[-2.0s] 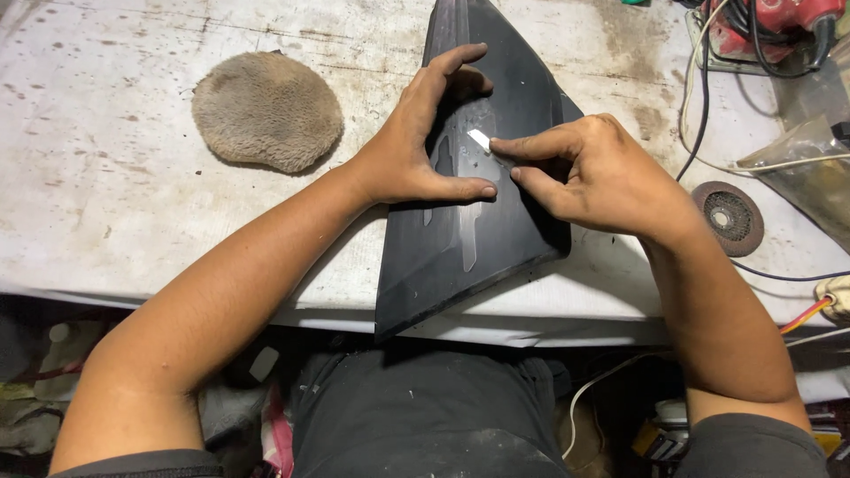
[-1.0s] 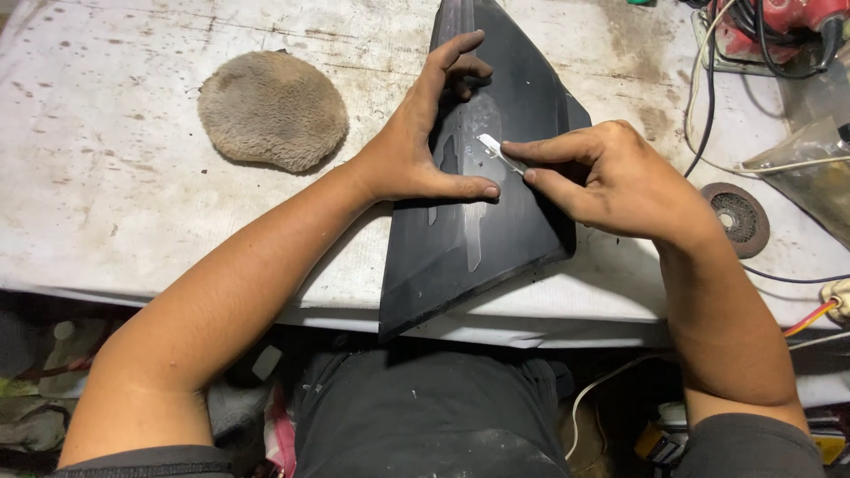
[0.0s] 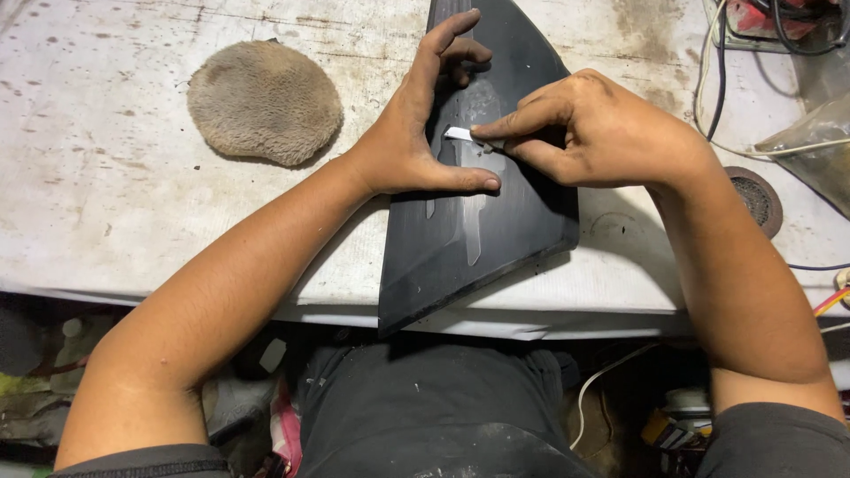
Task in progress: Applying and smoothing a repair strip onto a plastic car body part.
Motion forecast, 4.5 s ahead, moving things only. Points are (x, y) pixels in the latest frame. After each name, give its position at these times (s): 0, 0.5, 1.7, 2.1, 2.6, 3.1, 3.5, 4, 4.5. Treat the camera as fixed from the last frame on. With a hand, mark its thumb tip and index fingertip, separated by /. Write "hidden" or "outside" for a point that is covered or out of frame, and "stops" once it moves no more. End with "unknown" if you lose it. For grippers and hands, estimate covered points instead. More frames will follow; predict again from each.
thin metal cutter blade: (466, 135) (492, 139) (474, 139) (494, 142) (483, 142) (549, 91) (535, 102) (524, 110) (520, 115)
left hand: (500, 184)/(470, 16) (502, 186)/(477, 15) (500, 189)/(482, 16) (499, 188)/(482, 18) (501, 188)/(481, 17) (476, 179)/(496, 78) (452, 107)/(455, 105) (484, 157)/(487, 143) (480, 152)/(476, 142)
right hand: (515, 147)/(477, 139) (533, 153)/(503, 137) (514, 150)/(486, 139) (534, 160)/(504, 140) (519, 160)/(494, 147) (587, 110)/(562, 88) (567, 115)/(540, 90) (553, 122)/(536, 101) (548, 127)/(530, 108)

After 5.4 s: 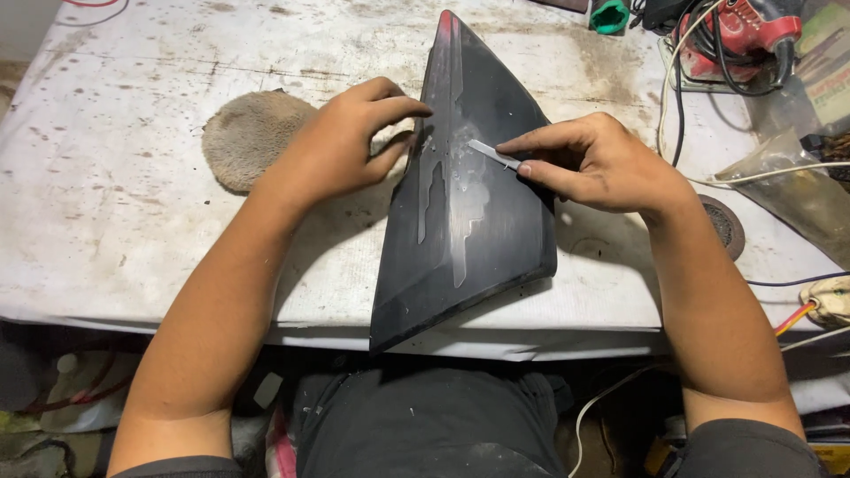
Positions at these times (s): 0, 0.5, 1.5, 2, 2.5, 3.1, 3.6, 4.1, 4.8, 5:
thin metal cutter blade: (497, 155) (498, 179) (479, 165) (485, 163) (481, 191) (487, 184) (479, 174) (482, 181) (503, 194) (508, 183)
left hand: (410, 139)/(429, 112) (447, 253)/(473, 120) (449, 248)/(472, 118) stops
right hand: (520, 172)/(499, 153) (527, 202)/(497, 174) (506, 179)/(481, 163) (512, 179)/(486, 160) (517, 206)/(482, 184) (517, 202)/(487, 180) (509, 187)/(479, 168) (513, 197)/(480, 177) (537, 213)/(505, 187) (535, 206)/(511, 179)

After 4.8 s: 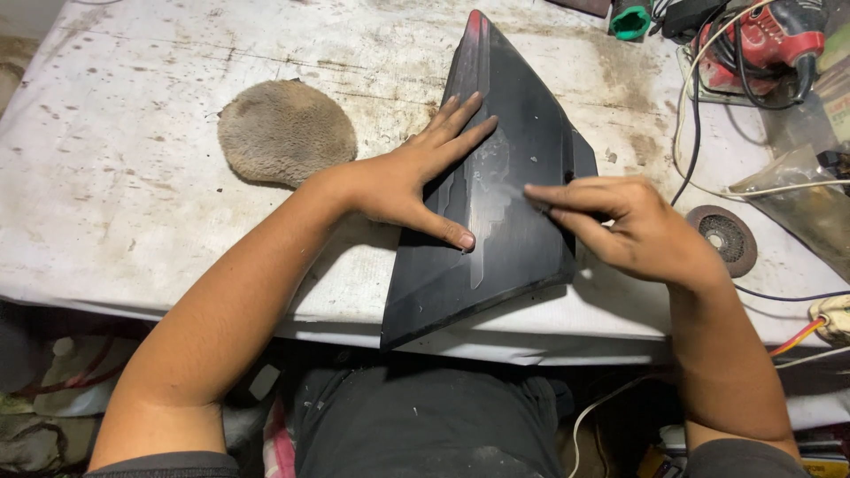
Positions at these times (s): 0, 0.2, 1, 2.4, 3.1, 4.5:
black triangular plastic body panel: (486, 190) (486, 191) (511, 201) stops
thin metal cutter blade: (522, 195) (527, 184) (545, 206) (544, 194) (522, 191) (503, 196)
left hand: (466, 247)/(497, 117) (468, 247)/(495, 117) (519, 261)/(503, 126) (517, 261)/(503, 126) (514, 262)/(502, 125) (509, 262)/(503, 126)
right hand: (556, 216)/(525, 188) (554, 209)/(531, 180) (563, 240)/(545, 202) (565, 223)/(547, 195) (544, 221)/(525, 191) (532, 215)/(506, 198)

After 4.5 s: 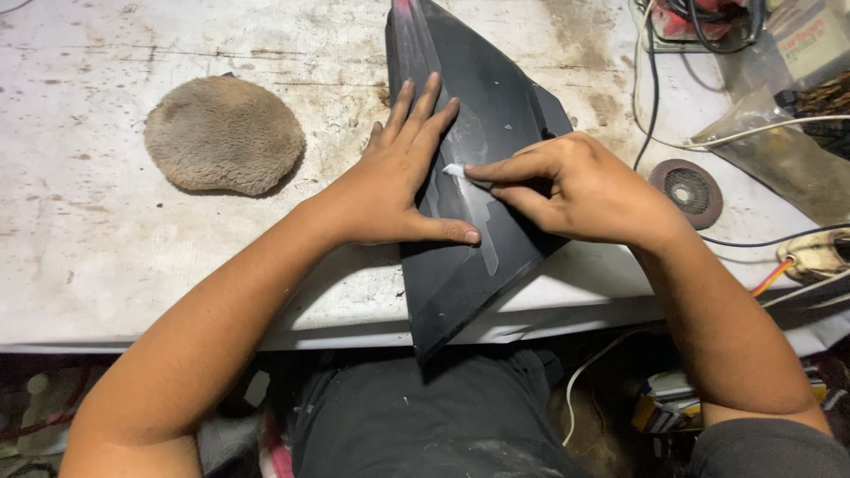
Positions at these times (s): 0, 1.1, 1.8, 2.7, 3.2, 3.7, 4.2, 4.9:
thin metal cutter blade: (464, 174) (467, 159) (530, 132) (485, 141) (486, 155) (480, 158) (478, 163) (473, 155)
left hand: (478, 242)/(456, 99) (498, 184)/(492, 168) (414, 73)/(416, 88) (462, 131)/(465, 118) (463, 155)/(470, 147) (463, 155)/(475, 145) (458, 161)/(475, 152) (452, 156)/(464, 144)
right hand: (495, 190)/(467, 175) (507, 169)/(525, 163) (551, 144)/(576, 167) (510, 141)/(498, 128) (511, 150)/(495, 142) (514, 158)/(496, 154) (510, 159)/(492, 159) (500, 144)/(485, 144)

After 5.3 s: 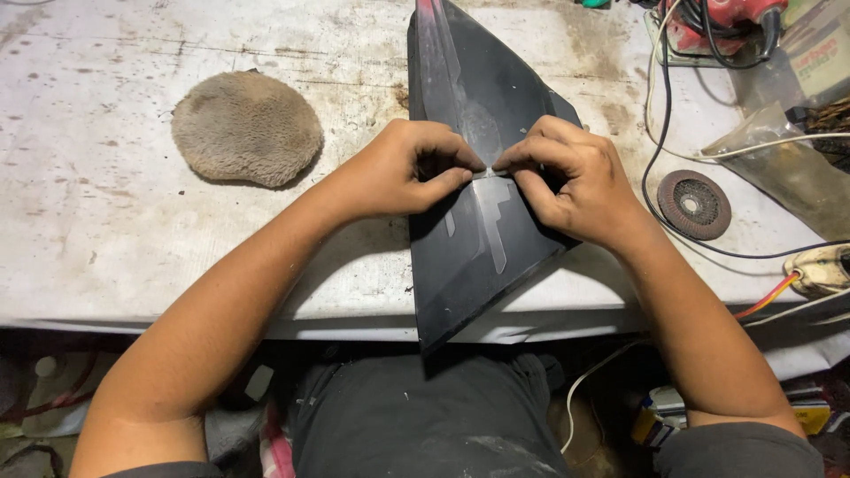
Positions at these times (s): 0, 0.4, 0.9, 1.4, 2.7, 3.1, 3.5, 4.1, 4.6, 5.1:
thin metal cutter blade: (489, 174) (489, 164) (489, 173) (492, 175) (466, 155) (465, 151) (466, 134) stops
left hand: (469, 176)/(482, 171) (466, 164)/(479, 159) (469, 172)/(482, 171) (471, 176)/(485, 175) (448, 152)/(463, 147) (443, 148)/(458, 145) (442, 141)/(458, 134) stops
right hand: (512, 160)/(496, 165) (515, 154)/(498, 157) (512, 161)/(498, 167) (515, 163)/(501, 170) (491, 144)/(481, 150) (488, 143)/(475, 148) (493, 127)/(478, 123) (493, 131)/(468, 135) (493, 130)/(469, 133) (492, 127)/(471, 129)

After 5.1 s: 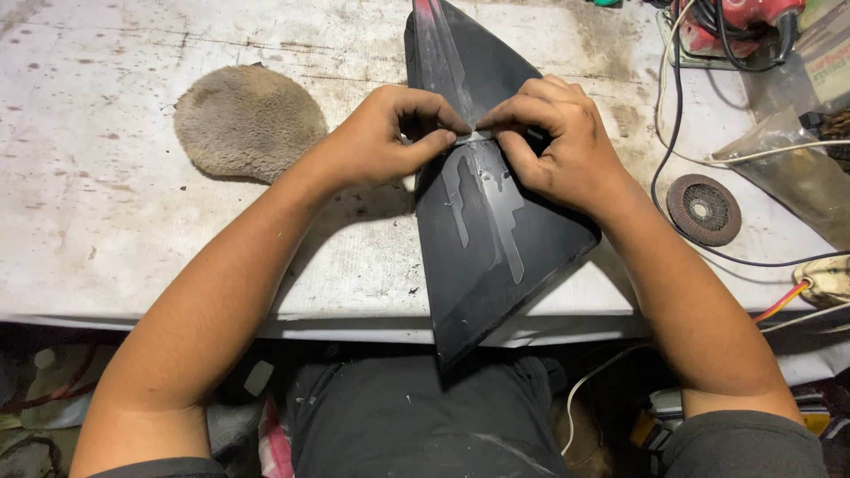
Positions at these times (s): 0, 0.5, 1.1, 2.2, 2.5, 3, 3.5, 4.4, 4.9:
thin metal cutter blade: (473, 137) (475, 152) (478, 142) (430, 99) (453, 127) (456, 128) (459, 135) (464, 145) (467, 159)
left hand: (454, 135)/(469, 137) (455, 153)/(468, 159) (457, 151)/(479, 140) (417, 114)/(428, 76) (443, 138)/(466, 115) (443, 142)/(465, 116) (449, 144)/(468, 137) (454, 155)/(468, 145) (455, 168)/(470, 161)
right hand: (502, 125)/(480, 127) (505, 143)/(482, 147) (505, 118)/(494, 116) (458, 133)/(496, 18) (500, 174)/(515, 31) (480, 162)/(488, 62) (502, 115)/(502, 58) (498, 110)/(500, 60) (499, 105)/(500, 60)

